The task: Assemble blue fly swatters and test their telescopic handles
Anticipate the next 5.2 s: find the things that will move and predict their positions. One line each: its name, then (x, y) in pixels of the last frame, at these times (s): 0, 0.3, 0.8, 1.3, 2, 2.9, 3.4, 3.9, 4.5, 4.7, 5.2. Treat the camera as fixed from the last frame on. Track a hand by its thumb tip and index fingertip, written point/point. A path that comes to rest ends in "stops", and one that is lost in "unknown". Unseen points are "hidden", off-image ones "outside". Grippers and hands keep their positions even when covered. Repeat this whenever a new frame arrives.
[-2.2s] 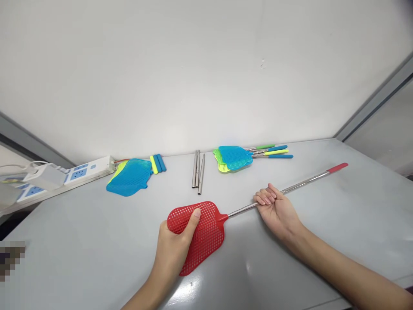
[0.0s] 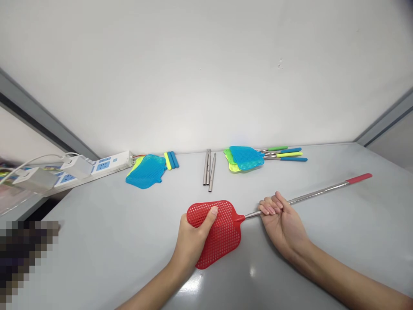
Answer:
red telescopic fly swatter: (239, 219) (239, 214) (231, 207) (229, 206) (220, 203) (218, 204) (219, 204) (220, 204) (226, 208) stops
left hand: (217, 210)/(216, 221) (214, 206)/(216, 216) (205, 199)/(210, 203) (203, 197)/(210, 201) (197, 193)/(204, 193) (197, 193)/(202, 193) (198, 194)/(203, 194) (199, 193)/(205, 194) (205, 196)/(208, 197) (207, 195)/(209, 199) (206, 198)/(208, 202)
right hand: (276, 192)/(283, 208) (275, 189)/(282, 201) (294, 177)/(295, 178) (292, 179)/(298, 180) (300, 181)/(308, 186) (301, 184)/(309, 194) (301, 184)/(309, 197) (298, 186)/(305, 200) (294, 186)/(303, 202) (291, 188)/(301, 203) (288, 190)/(298, 206)

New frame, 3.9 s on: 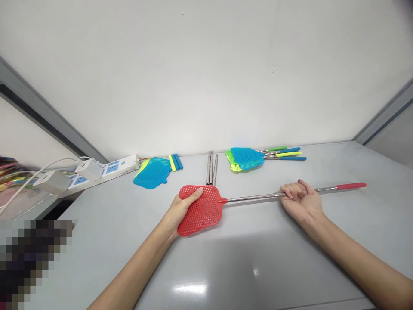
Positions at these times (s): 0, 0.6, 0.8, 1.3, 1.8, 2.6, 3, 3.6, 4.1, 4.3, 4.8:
red telescopic fly swatter: (222, 201) (228, 205) (229, 205) (230, 207) (230, 207) (228, 200) (214, 193) (214, 200) (221, 208) (221, 209) (218, 207)
left hand: (203, 190)/(208, 192) (208, 192)/(211, 195) (210, 191)/(212, 196) (209, 194)/(211, 199) (210, 194)/(213, 200) (205, 189)/(209, 192) (192, 181)/(197, 183) (192, 185)/(195, 189) (202, 191)/(204, 197) (202, 192)/(205, 197) (200, 189)/(202, 195)
right hand: (296, 182)/(304, 195) (293, 183)/(302, 197) (290, 184)/(300, 199) (287, 186)/(297, 201) (285, 187)/(295, 202) (277, 182)/(284, 185) (260, 193)/(249, 205) (253, 202)/(255, 211) (248, 208)/(259, 222) (246, 207)/(257, 219) (237, 206)/(250, 213)

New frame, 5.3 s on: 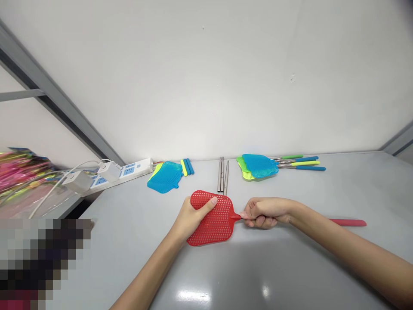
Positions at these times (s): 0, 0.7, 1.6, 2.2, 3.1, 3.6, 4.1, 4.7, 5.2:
red telescopic fly swatter: (235, 218) (235, 214) (212, 197) (213, 196) (210, 198) (217, 201) (220, 202) (216, 197) (224, 202)
left hand: (217, 199)/(218, 206) (215, 195)/(215, 202) (191, 183)/(192, 185) (191, 184)/(193, 185) (193, 183)/(192, 189) (199, 187)/(197, 192) (200, 188)/(199, 193) (193, 185)/(195, 189) (204, 188)/(204, 194)
right hand: (240, 217)/(254, 225) (248, 216)/(248, 228) (278, 192)/(281, 198) (277, 190)/(281, 197) (271, 194)/(280, 202) (264, 200)/(275, 206) (268, 199)/(280, 206) (282, 191)/(283, 194) (285, 195)/(294, 202)

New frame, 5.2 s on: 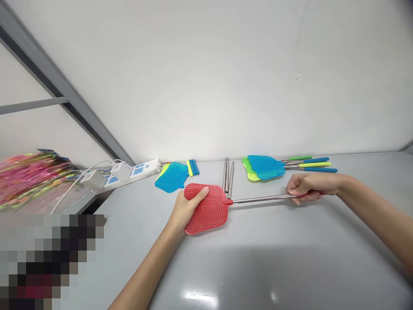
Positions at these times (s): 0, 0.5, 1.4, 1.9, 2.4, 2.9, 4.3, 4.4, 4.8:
red telescopic fly swatter: (228, 202) (232, 204) (226, 199) (230, 202) (231, 200) (225, 197) (223, 192) (225, 194) (231, 201)
right hand: (292, 196)/(301, 204) (282, 197)/(292, 208) (296, 192)/(299, 194) (286, 196)/(298, 206) (292, 197)/(292, 202) (293, 188)/(294, 195) (286, 171)/(292, 180) (286, 173)/(299, 181) (283, 183)/(293, 194)

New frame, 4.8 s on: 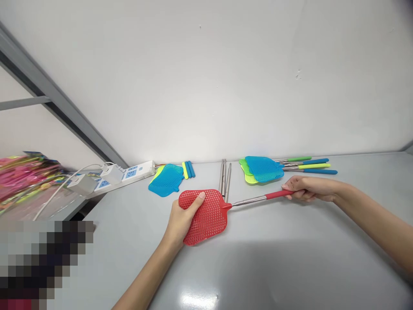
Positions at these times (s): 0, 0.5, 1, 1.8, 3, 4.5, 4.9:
red telescopic fly swatter: (227, 207) (221, 199) (224, 201) (229, 202) (227, 203) (228, 206) (232, 211)
right hand: (282, 186)/(292, 198) (280, 184)/(278, 190) (278, 180)/(285, 191) (281, 182)/(289, 190) (281, 171)/(298, 181) (282, 187)/(300, 196) (281, 200)/(291, 215)

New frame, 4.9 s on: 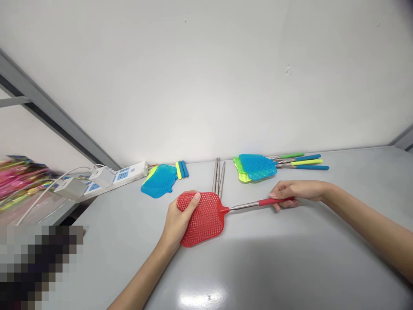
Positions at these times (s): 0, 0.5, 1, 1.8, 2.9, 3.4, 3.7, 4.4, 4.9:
red telescopic fly swatter: (225, 210) (217, 209) (218, 213) (222, 214) (225, 190) (225, 188) stops
left hand: (200, 196)/(200, 197) (191, 192)/(190, 194) (191, 194)/(190, 196) (193, 195)/(193, 197) (196, 195)/(203, 192) (190, 194)/(190, 191) (189, 193)/(193, 193) (190, 193)/(191, 200) (190, 192)/(192, 197)
right hand: (273, 198)/(283, 212) (264, 204)/(267, 215) (264, 208)/(275, 220) (265, 205)/(267, 221) (273, 174)/(271, 179) (273, 173)/(270, 179) (275, 171)/(272, 177) stops

